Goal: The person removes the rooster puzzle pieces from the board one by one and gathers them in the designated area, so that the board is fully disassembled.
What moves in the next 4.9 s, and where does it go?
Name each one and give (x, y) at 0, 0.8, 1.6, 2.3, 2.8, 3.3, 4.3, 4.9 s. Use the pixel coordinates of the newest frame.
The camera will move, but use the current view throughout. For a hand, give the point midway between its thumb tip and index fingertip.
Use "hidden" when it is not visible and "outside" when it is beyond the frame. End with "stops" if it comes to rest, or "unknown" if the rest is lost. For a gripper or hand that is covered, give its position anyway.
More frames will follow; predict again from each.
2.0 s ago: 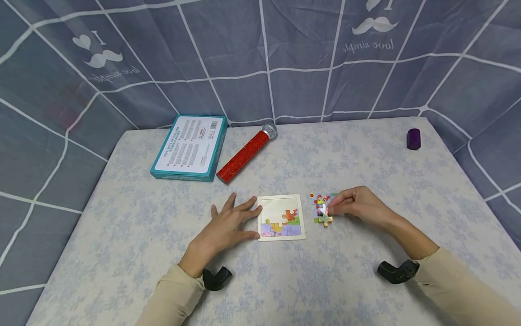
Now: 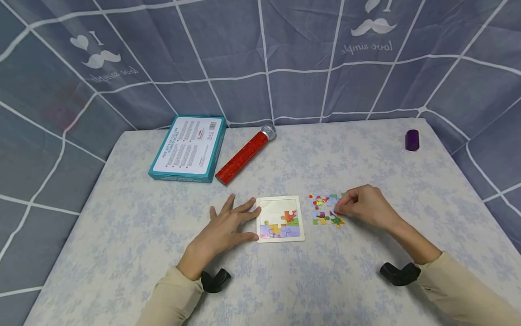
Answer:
orange rooster tail puzzle piece: (291, 217) (290, 216) (290, 218) (298, 215) (331, 214) (354, 215) stops
right hand: (333, 211) (288, 216) (288, 218) (298, 213) (330, 210) (351, 210) stops

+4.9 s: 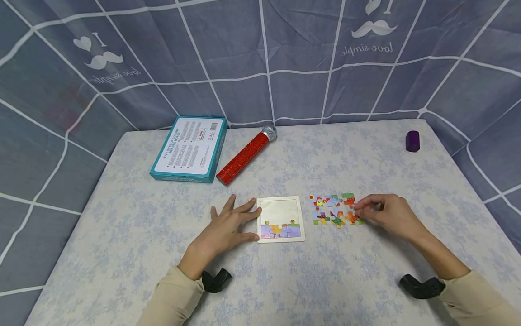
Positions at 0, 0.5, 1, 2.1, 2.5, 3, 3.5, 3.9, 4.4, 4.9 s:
lavender and pink corner puzzle piece: (266, 232) (266, 232) (266, 232) (266, 231) (266, 231) (276, 230) (311, 237) (322, 241) stops
right hand: (354, 212) (320, 210) (275, 225) (270, 232) (269, 230) (278, 226) (314, 233) (324, 236) (324, 236) (322, 231)

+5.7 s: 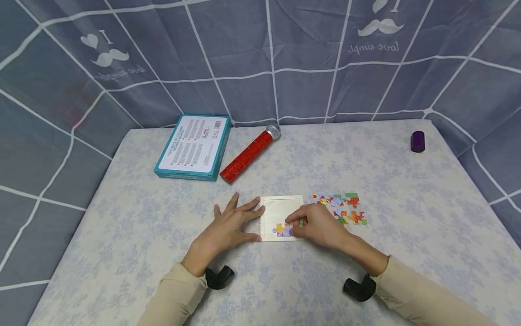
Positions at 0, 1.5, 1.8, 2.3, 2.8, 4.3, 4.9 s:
yellow and lavender puzzle piece: (282, 230) (317, 231) (338, 235) (345, 238) (346, 239) hidden hidden
right hand: (288, 228) (321, 228) (342, 230) (348, 234) (348, 234) (295, 224) (296, 224)

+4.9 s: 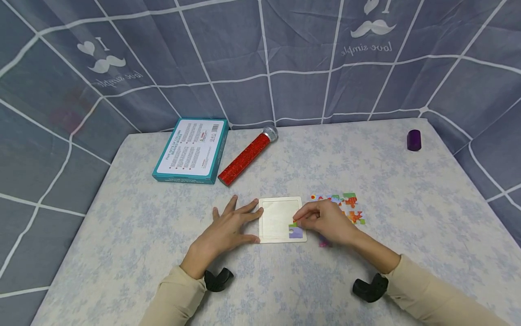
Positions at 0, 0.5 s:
lavender and green corner puzzle piece: (296, 231) (330, 233)
right hand: (295, 225) (324, 224)

